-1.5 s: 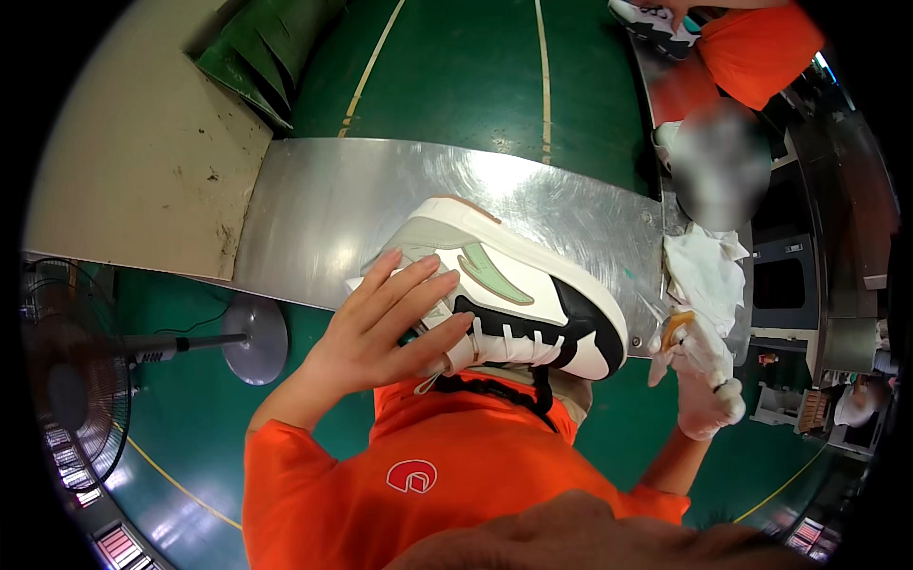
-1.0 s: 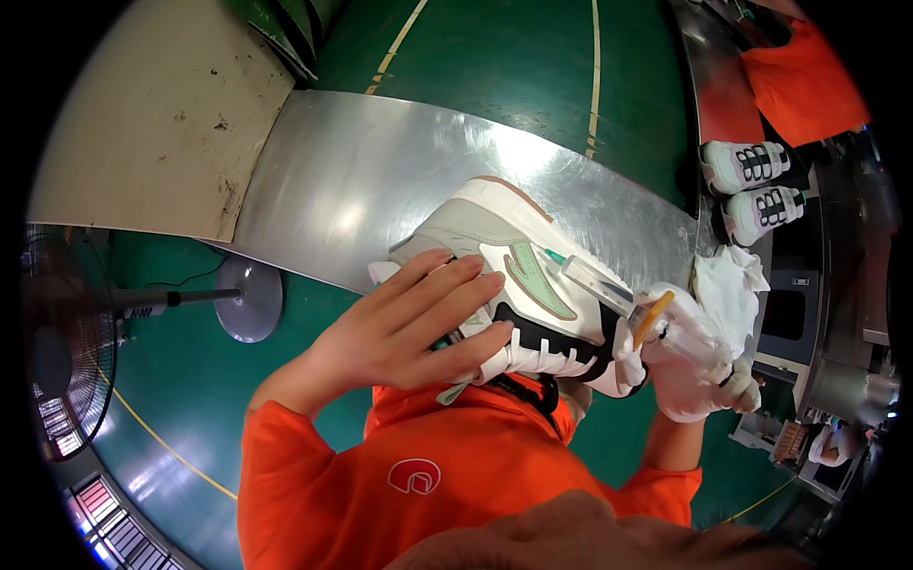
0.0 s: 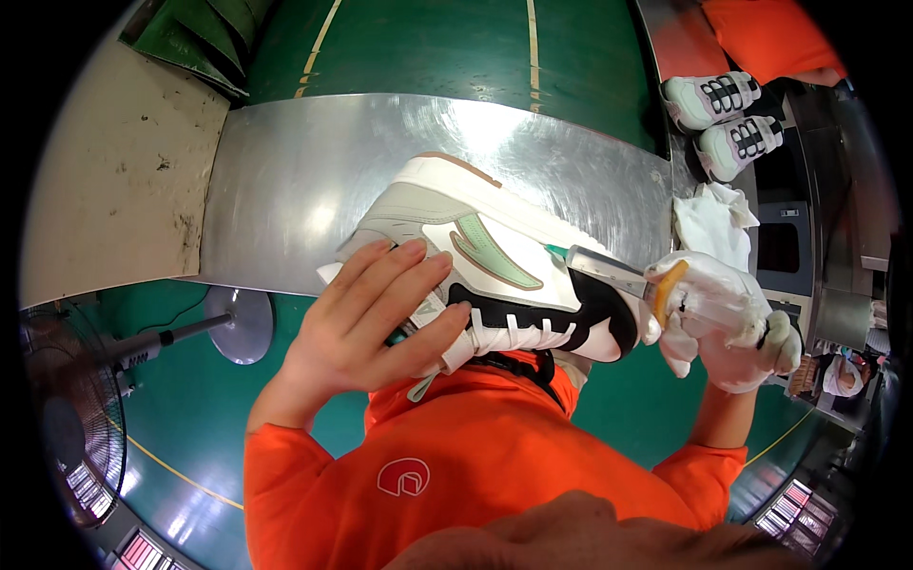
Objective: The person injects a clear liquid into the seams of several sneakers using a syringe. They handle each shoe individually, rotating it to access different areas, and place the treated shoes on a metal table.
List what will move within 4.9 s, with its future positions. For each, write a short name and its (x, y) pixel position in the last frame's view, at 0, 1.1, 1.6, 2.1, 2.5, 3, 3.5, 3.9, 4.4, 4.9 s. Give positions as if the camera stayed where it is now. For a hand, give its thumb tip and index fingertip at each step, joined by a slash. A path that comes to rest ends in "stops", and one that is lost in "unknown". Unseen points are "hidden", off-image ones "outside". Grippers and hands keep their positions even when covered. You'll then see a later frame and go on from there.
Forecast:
black and white high-top sneaker: (488, 271) (551, 261) (543, 236) (552, 245) (573, 266) (535, 265) (544, 272) (491, 206) (457, 213) (457, 216)
clear syringe with green tip: (639, 284) (688, 326) (681, 311) (668, 309) (647, 304) (626, 328) (658, 349) (641, 197) (596, 221) (627, 246)
left hand: (438, 334)/(452, 308) (472, 318)/(478, 238) (473, 251)/(513, 152) (503, 282)/(506, 180) (533, 351)/(508, 246) (642, 227)/(598, 181) (677, 229)/(652, 173) (430, 14)/(447, 8) (357, 42)/(401, 56) (353, 39)/(398, 53)
right hand: (775, 369)/(689, 280) (737, 370)/(693, 319) (717, 349)/(682, 307) (695, 328)/(664, 300) (659, 344)/(637, 300) (610, 430)/(619, 329) (653, 423)/(652, 347) (703, 277)/(664, 203) (674, 266)/(610, 211) (736, 284)/(641, 230)

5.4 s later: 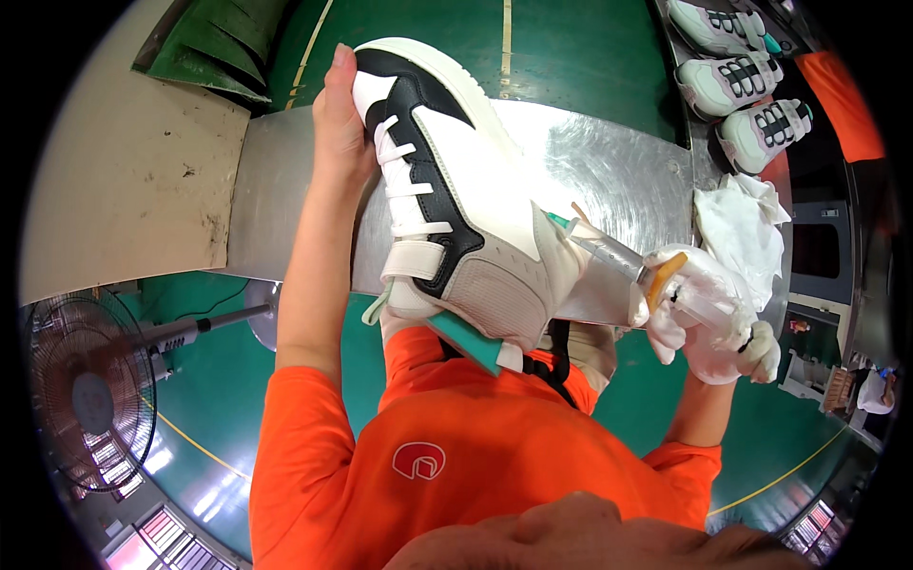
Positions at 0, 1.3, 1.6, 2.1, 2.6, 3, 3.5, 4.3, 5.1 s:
black and white high-top sneaker: (459, 211) (427, 234) (443, 257) (460, 257) (503, 180) (451, 22) (432, 268) (453, 237) (450, 236)
clear syringe with green tip: (635, 268) (616, 288) (593, 324) (558, 356) (696, 299) (703, 283) (708, 282) (567, 282) (548, 271)
left hand: (338, 47)/(386, 57) (320, 291)/(343, 298) (370, 367)/(393, 357) (388, 369)/(410, 354) (404, 258)/(445, 246) (407, 69)/(429, 80) (302, 162)/(323, 102) (368, 76)/(406, 85) (368, 75)/(408, 84)
right hand: (751, 336)/(654, 261) (638, 328)/(616, 285) (603, 409)/(585, 329) (553, 479)/(548, 370) (623, 345)/(707, 287) (628, 288)/(706, 271) (649, 297)/(717, 266) (612, 366)/(574, 271) (594, 367)/(557, 261)

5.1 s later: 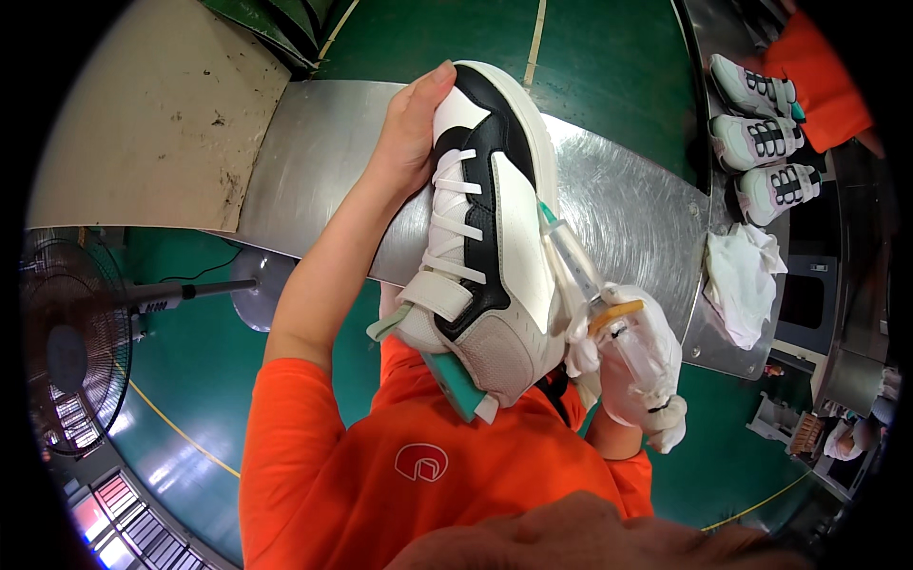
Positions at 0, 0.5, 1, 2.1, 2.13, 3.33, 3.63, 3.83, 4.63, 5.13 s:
black and white high-top sneaker: (492, 239) (493, 245) (492, 248) (486, 248) (485, 248) (484, 244) (469, 188) (425, 4) outside outside
clear syringe with green tip: (593, 288) (617, 183) (714, 289) (611, 363) (610, 363) (714, 275) (718, 319) (719, 317) (714, 330) (727, 321)
left hand: (447, 64)/(476, 83) (446, 67)/(477, 82) (433, 62)/(464, 78) (433, 57)/(463, 73) (432, 57)/(462, 72) (423, 65)/(454, 82) outside/(437, 16) outside outside (362, 61)/(352, 38)
right hand: (625, 378)/(599, 280) (585, 334)/(629, 172) (684, 391)/(713, 274) (643, 418)/(619, 357) (645, 420)/(620, 359) (677, 385)/(712, 263) (658, 332)/(728, 311) (660, 330)/(724, 316) (645, 330)/(694, 292) (651, 308)/(700, 272)

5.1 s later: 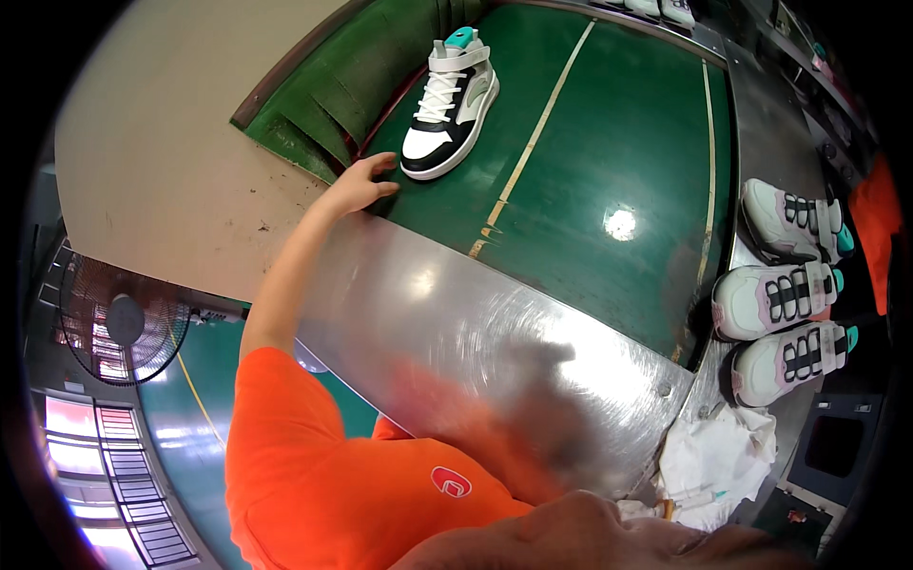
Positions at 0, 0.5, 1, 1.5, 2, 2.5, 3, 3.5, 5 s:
clear syringe with green tip: (688, 500) (681, 500) (666, 504) (667, 509) (665, 500) (671, 485) (665, 476) (678, 486) (563, 458)
white and lilac sneaker: (792, 221) (792, 221) (792, 221) (792, 221) (785, 216) (723, 153) (478, 445) (449, 434) (430, 408)
left hand: (396, 183)/(394, 155) (407, 178)/(391, 147) (665, 151)/(715, 128) (669, 175)/(676, 129) (795, 198)/(814, 237) (688, 125)/(728, 122) (422, 427)/(443, 424) (407, 448)/(406, 458) (395, 442)/(392, 454)
right hand: (608, 471)/(677, 444) (614, 470)/(685, 447) (612, 478)/(689, 459) (603, 481)/(682, 464) (599, 477)/(679, 470) (578, 490)/(671, 488) (615, 482)/(687, 466) (624, 504)/(696, 469) (613, 517)/(576, 455)

